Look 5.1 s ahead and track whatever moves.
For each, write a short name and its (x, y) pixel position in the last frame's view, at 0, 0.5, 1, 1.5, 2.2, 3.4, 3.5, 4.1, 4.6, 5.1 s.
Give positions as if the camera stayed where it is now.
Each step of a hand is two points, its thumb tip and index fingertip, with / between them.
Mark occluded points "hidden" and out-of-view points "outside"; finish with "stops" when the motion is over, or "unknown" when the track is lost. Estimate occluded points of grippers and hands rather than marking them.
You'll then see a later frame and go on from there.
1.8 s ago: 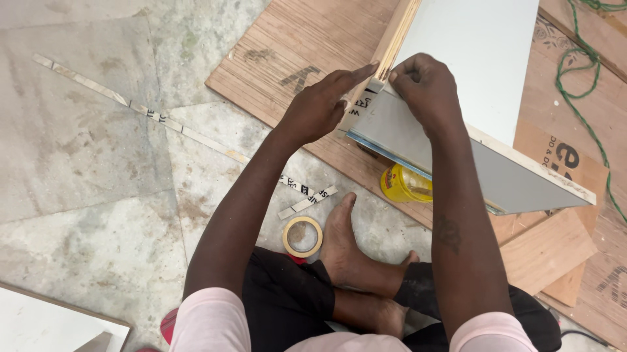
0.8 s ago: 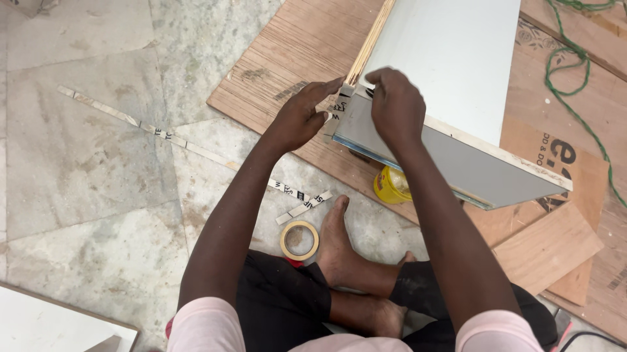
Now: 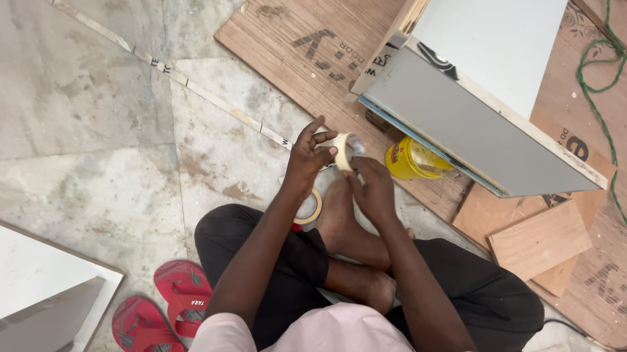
thin masking tape roll: (348, 153) (352, 140) (356, 137) (367, 132) (362, 126) (347, 142) (350, 144) (353, 151) (336, 150) (319, 149)
short strip of masking tape: hidden hidden (348, 120) (350, 116) (346, 110) (340, 125) (342, 127) (349, 133) (331, 120) (346, 126)
left hand: (334, 151)/(322, 119) (344, 137)/(342, 133) (342, 110)/(336, 108) (338, 106)/(336, 103) (334, 99)/(331, 98) (326, 106)/(324, 106) (330, 111)/(326, 110) (343, 124)/(341, 121) (326, 115)/(314, 110) (340, 124)/(330, 117)
right hand: (346, 172)/(351, 163) (355, 161)/(359, 151) (352, 139)/(367, 128) (358, 129)/(369, 121) (358, 117)/(365, 121) (358, 137)/(357, 132) (360, 139)/(359, 135) (367, 138)/(365, 138) (361, 152)/(366, 145) (352, 131)/(350, 131)

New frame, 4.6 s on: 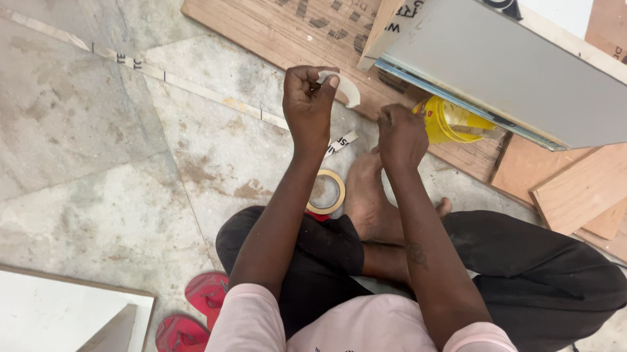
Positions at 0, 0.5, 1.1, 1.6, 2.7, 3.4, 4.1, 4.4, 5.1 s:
thin masking tape roll: (354, 123) (333, 123) stops
short strip of masking tape: (343, 86) (359, 87) (360, 70) (361, 66) (365, 64) (365, 61) (364, 64) (362, 62) (356, 58)
left hand: (335, 79)/(319, 76) (352, 87)/(339, 80) (346, 63)/(337, 60) (346, 57)/(338, 54) (350, 54)/(344, 52) (355, 47)/(349, 44) (353, 52)/(345, 46) (361, 67)/(345, 45) (370, 69)/(339, 53)
right hand: (379, 114)/(385, 104) (368, 92)/(364, 91) (379, 81)/(382, 80) (381, 79)/(383, 79) (386, 75)/(389, 78) (384, 77)/(386, 69) (384, 74)/(385, 77) stops

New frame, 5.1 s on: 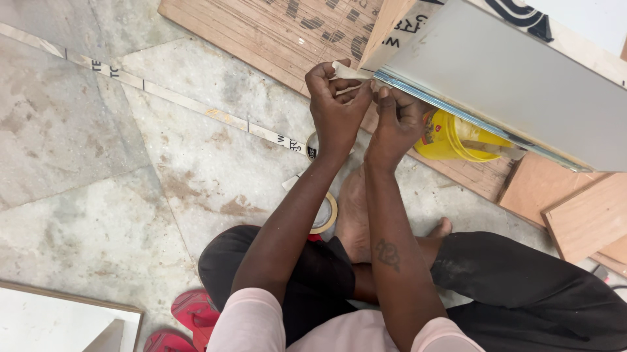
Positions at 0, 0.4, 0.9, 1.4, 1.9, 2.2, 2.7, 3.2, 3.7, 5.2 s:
left hand: (368, 86)/(335, 68) (371, 85)/(338, 61) (370, 81)/(336, 58) (368, 78)/(335, 58) (351, 76)/(334, 61) (346, 69)/(333, 62) (350, 71)/(338, 63) (358, 66)/(340, 30) (354, 65)/(352, 61) (356, 59)/(356, 60)
right hand: (384, 90)/(384, 93) (384, 90)/(381, 89) (382, 89)/(379, 93) (372, 108)/(373, 88) (362, 105)/(369, 80) (360, 106)/(370, 82) (362, 105)/(370, 85) (363, 103)/(369, 86) (363, 104)/(367, 86) (365, 111)/(368, 86)

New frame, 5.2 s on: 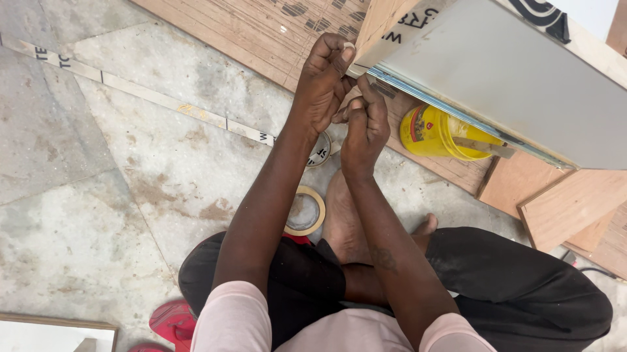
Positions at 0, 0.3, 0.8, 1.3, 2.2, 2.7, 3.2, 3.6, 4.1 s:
thin masking tape roll: (315, 148) (315, 148) (315, 148) (315, 148) (315, 148) (315, 148) (314, 124) (404, 196) (505, 295)
left hand: (349, 47)/(349, 48) (347, 47)/(339, 18) (335, 53)/(333, 34) (375, 60)/(363, 46) (377, 57)/(375, 50) (319, 159)/(323, 151) (314, 145)/(319, 138) (408, 217)/(399, 209) (490, 300)/(501, 278)
right hand: (358, 104)/(361, 77) (354, 101)/(355, 76) (352, 112)/(350, 91) (365, 178)/(372, 155) (364, 167)/(369, 149) (366, 158)/(375, 140) (371, 200)/(371, 188) (418, 224)/(427, 223) (485, 299)/(498, 298)

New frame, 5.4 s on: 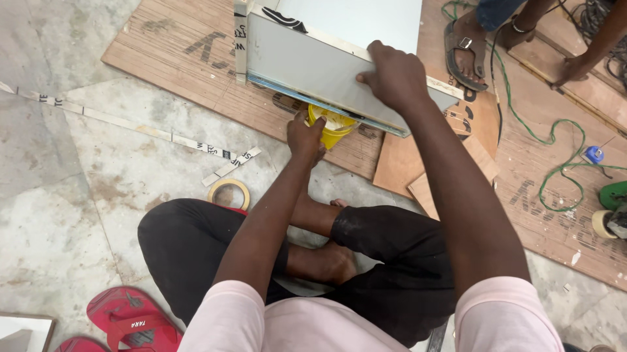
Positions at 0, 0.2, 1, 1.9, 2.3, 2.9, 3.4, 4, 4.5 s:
thin masking tape roll: hidden hidden (292, 136) (284, 170) (276, 169) (289, 171) (201, 76) (212, 63) (216, 57)
left hand: (323, 115)/(309, 107) (318, 117)/(306, 104) (296, 142)/(294, 115) (302, 187)/(291, 143) (297, 182)/(295, 150) (291, 172)/(282, 144) (229, 85)/(217, 66) (229, 70)/(225, 69) (229, 59)/(227, 71)
right hand: (356, 80)/(374, 58) (359, 71)/(376, 60) (372, 82)/(383, 50) (304, 167)/(307, 163) (302, 168)/(302, 166) (293, 168)/(310, 140) (256, 63)/(272, 9) (247, 41)/(266, 17) (249, 41)/(267, 13)

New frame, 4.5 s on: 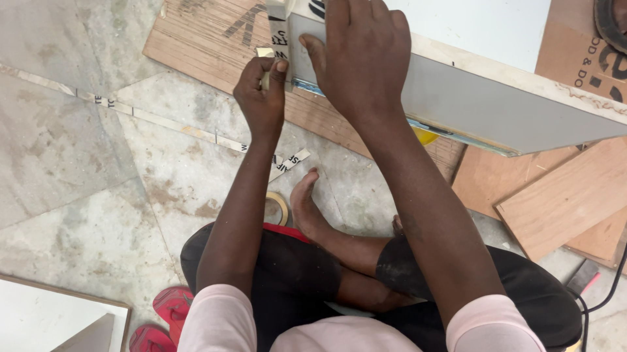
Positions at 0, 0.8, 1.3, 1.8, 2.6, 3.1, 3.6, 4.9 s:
thin masking tape roll: (265, 66) (271, 63) (269, 62) (264, 67) (264, 71) (262, 81) (269, 85) (262, 85)
left hand: (284, 59)/(282, 70) (288, 69)/(280, 68) (287, 75)/(282, 65) (284, 76)/(275, 69) (288, 77)/(277, 72) (278, 80)/(270, 76) (282, 91)/(278, 79) (275, 88)/(267, 82)
right hand: (308, 41)/outside (313, 41)/(342, 5) (314, 37)/(343, 8) (381, 41)/(405, 5) (387, 44)/(408, 7) (389, 45)/(411, 9) (386, 43)/(409, 10) (379, 41)/(397, 12)

